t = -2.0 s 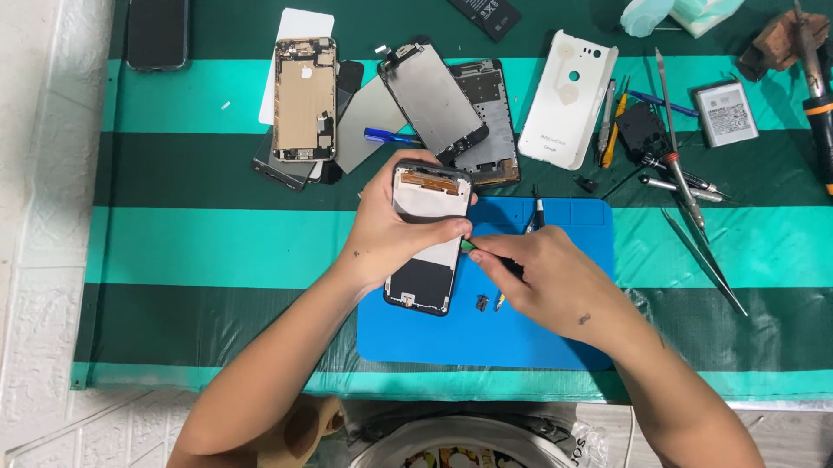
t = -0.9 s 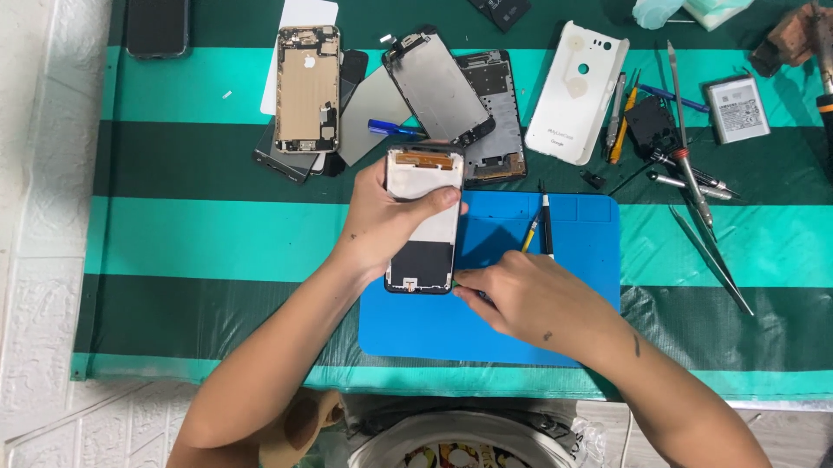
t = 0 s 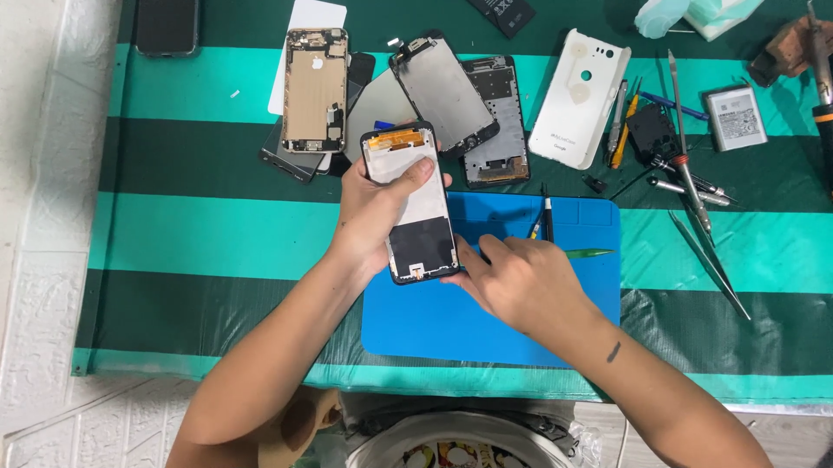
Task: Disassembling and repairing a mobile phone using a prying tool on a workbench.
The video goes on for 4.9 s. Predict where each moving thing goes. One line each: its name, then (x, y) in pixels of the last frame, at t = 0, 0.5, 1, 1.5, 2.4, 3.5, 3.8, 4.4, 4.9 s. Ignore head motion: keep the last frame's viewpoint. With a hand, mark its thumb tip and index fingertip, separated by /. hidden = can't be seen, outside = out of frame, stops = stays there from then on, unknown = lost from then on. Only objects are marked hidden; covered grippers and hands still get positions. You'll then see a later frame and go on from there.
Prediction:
black-framed phone screen assembly with orange flex cable: (410, 203) (407, 200) (407, 198) (412, 199) (415, 203) (401, 183) (454, 211) (467, 258) (459, 255)
green plastic prying tool: (562, 255) (565, 263) (568, 272) (475, 269) (505, 277) (525, 257) (568, 209) (714, 316) (707, 213)
left hand: (451, 156)/(431, 143) (435, 148)/(421, 142) (423, 139)/(411, 133) (433, 151)/(423, 134) (434, 164)/(419, 116) (367, 173)/(339, 94) (478, 268)/(473, 152) (481, 307)/(505, 217) (488, 292)/(504, 214)
right hand: (454, 273)/(458, 246) (459, 262)/(461, 244) (469, 261)/(455, 244) (490, 283)/(456, 259) (484, 287)/(450, 287) (487, 226)/(473, 218) (523, 210)/(531, 232) (665, 218)/(654, 227) (605, 217)/(566, 220)

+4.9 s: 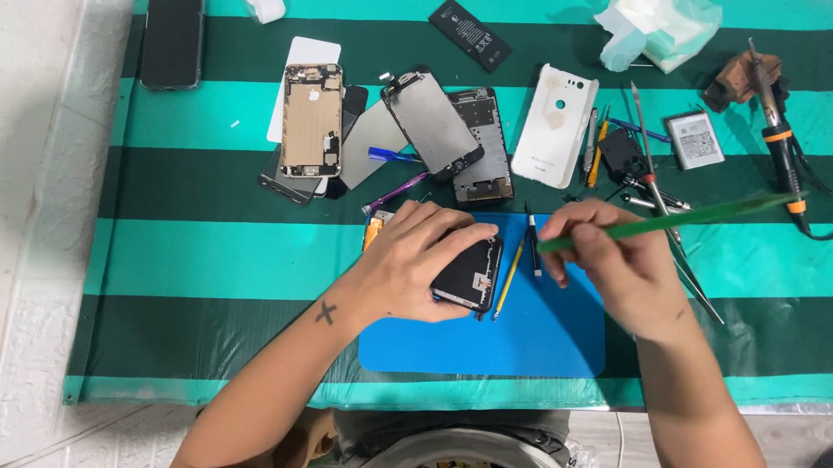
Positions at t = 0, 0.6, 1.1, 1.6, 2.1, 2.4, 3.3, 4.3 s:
black-framed phone screen assembly with orange flex cable: (449, 269) (441, 260) (441, 259) (438, 256) (443, 255) (430, 235) (408, 226) (395, 246)
green plastic prying tool: (666, 222) (618, 274) (621, 286) (597, 270) (582, 247) (602, 240) (530, 256) (422, 282)
left hand: (478, 305)/(490, 229) (493, 301)/(483, 218) (497, 302)/(483, 218) (490, 281)/(485, 213) (497, 277)/(481, 207) (475, 263)/(448, 182) (363, 169)/(381, 152) (360, 191)/(374, 208)
right hand: (579, 229)/(546, 233) (563, 251)/(543, 249) (560, 255)/(548, 252) (544, 239)/(525, 248) (537, 231)/(518, 238) (555, 219)/(535, 223) (540, 333)/(532, 214) (490, 316)/(434, 270)

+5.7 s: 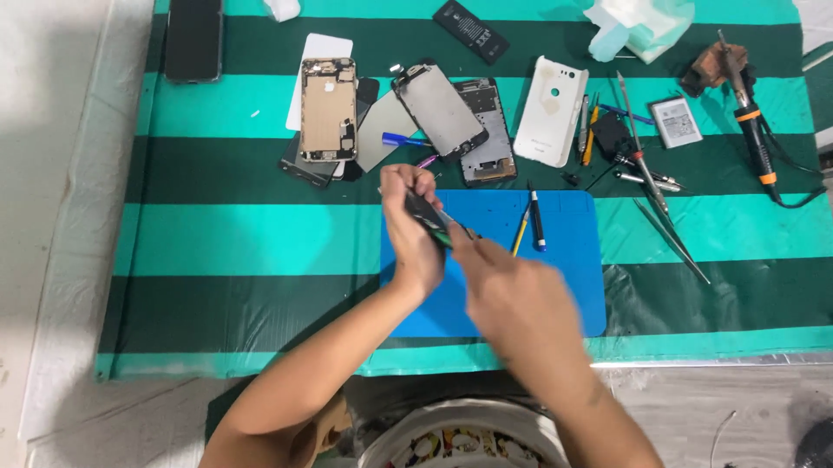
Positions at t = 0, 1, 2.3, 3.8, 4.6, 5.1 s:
black-framed phone screen assembly with orange flex cable: (427, 217) (420, 218) (437, 215) (452, 221) (451, 201) (462, 204)
green plastic prying tool: (444, 239) (433, 230) (456, 240) hidden (483, 225) (483, 221)
left hand: (393, 170)/(410, 184) (390, 169)/(404, 183) (415, 179)/(427, 189) (426, 188)/(445, 194) (475, 235)/(435, 123) (478, 221)/(480, 182)
right hand: (471, 260)/(448, 234) (455, 239)/(424, 220) (486, 281)/(466, 224) (485, 270)/(477, 230) (497, 239)/(475, 205) (487, 228)/(477, 204)

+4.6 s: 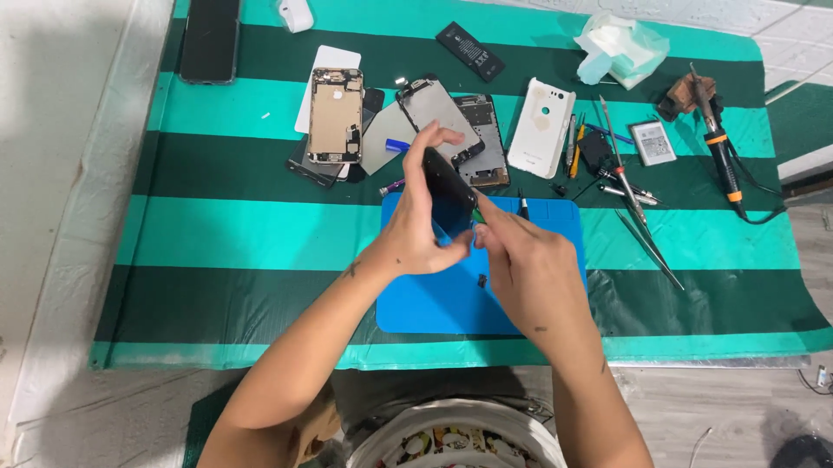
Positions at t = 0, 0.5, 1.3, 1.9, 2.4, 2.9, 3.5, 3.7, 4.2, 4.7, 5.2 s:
black-framed phone screen assembly with orange flex cable: (449, 195) (458, 200) (466, 209) (460, 209) (463, 209) (461, 209) (462, 233) (464, 233) (461, 245) (423, 229) (420, 223)
green plastic prying tool: (478, 218) (478, 215) (502, 230) (498, 234) (495, 237) (493, 238) (504, 251) (506, 250) (512, 251) (528, 232) (494, 261)
left hand: (469, 229)/(438, 122) (472, 217)/(476, 179) (498, 226)/(492, 190) (492, 228)/(491, 194) (483, 226)/(485, 196) (490, 223)/(488, 193) (490, 238)/(501, 206) (492, 238)/(506, 207) (493, 236)/(501, 198) (411, 176)/(452, 150) (401, 156)/(431, 148)
right hand: (490, 232)/(471, 200) (481, 222)/(473, 199) (500, 228)/(474, 222) (493, 235)/(474, 229) (480, 231)/(471, 214) (488, 236)/(476, 218) (507, 250)/(484, 232) (506, 253)/(486, 231) (510, 250)/(488, 225) (535, 245)/(514, 210) (466, 263)/(459, 234)

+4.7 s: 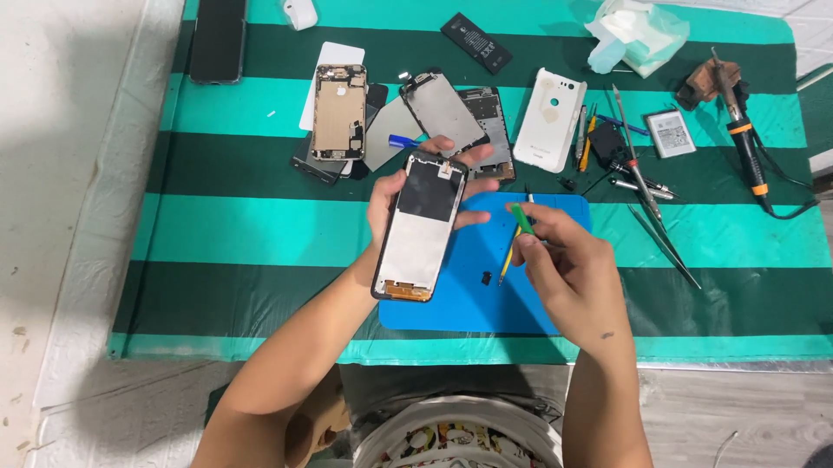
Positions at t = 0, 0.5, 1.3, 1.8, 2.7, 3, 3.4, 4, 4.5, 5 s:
black-framed phone screen assembly with orange flex cable: (420, 226) (420, 219) (436, 215) (449, 209) (456, 206) (457, 215) (442, 206) (428, 216) (420, 226) (421, 223)
green plastic prying tool: (527, 229) (493, 259) (489, 257) (500, 246) (499, 249) (513, 248) (555, 199) (540, 189) (480, 262) (475, 266)
left hand: (407, 173)/(449, 146) (401, 152)/(431, 143) (390, 152)/(439, 118) (403, 155)/(476, 138) (440, 222)/(481, 186) (454, 245)/(487, 191) (396, 156)/(464, 133) (413, 152)/(440, 156) (423, 209)/(429, 161) (429, 205)/(421, 159)
right hand: (534, 242)/(512, 207) (464, 260)/(457, 231) (461, 254)/(459, 223) (470, 243)/(473, 216) (503, 246)/(483, 207) (519, 246)/(498, 209) (552, 201)/(534, 162) (532, 170)/(540, 147) (460, 263)/(450, 238) (454, 266)/(445, 240)

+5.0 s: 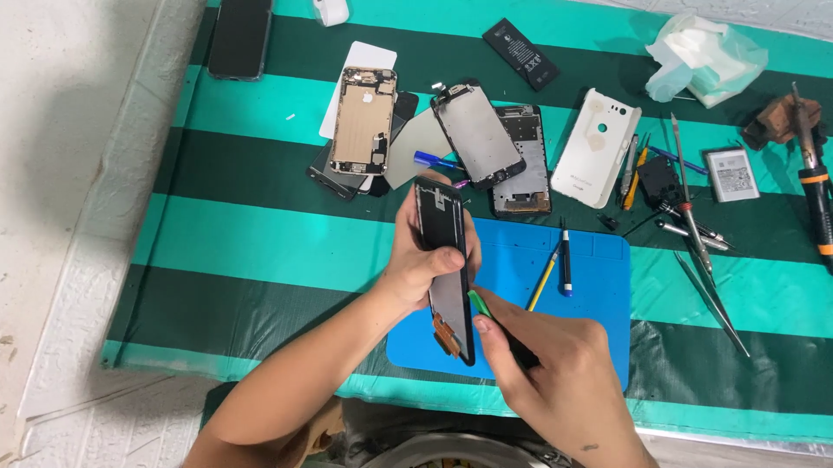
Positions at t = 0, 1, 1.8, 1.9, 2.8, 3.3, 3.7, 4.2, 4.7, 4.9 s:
black-framed phone screen assembly with orange flex cable: (446, 273) (452, 251) (468, 234) (467, 231) (498, 238) (492, 227) (480, 224) (454, 214) (447, 209) (442, 210)
green plastic prying tool: (504, 330) (517, 294) (529, 268) (530, 266) (527, 269) (545, 240) (526, 239) (508, 239) (499, 236) (496, 236)
left hand: (458, 260)/(452, 196) (498, 253)/(450, 200) (500, 230)/(468, 194) (495, 223)/(470, 192) (453, 185)/(500, 193) (506, 232)/(487, 182) (481, 229)/(472, 197) (467, 232)/(445, 199) (468, 239)/(438, 203) (468, 244)/(438, 204)
right hand: (480, 329)/(472, 293) (503, 303)/(494, 261) (523, 270)/(506, 252) (527, 264)/(509, 247) (518, 252)/(497, 248) (516, 252)/(505, 222) (519, 255)/(494, 220) (504, 253)/(492, 244) (499, 249)/(502, 255) (503, 253)/(491, 239)

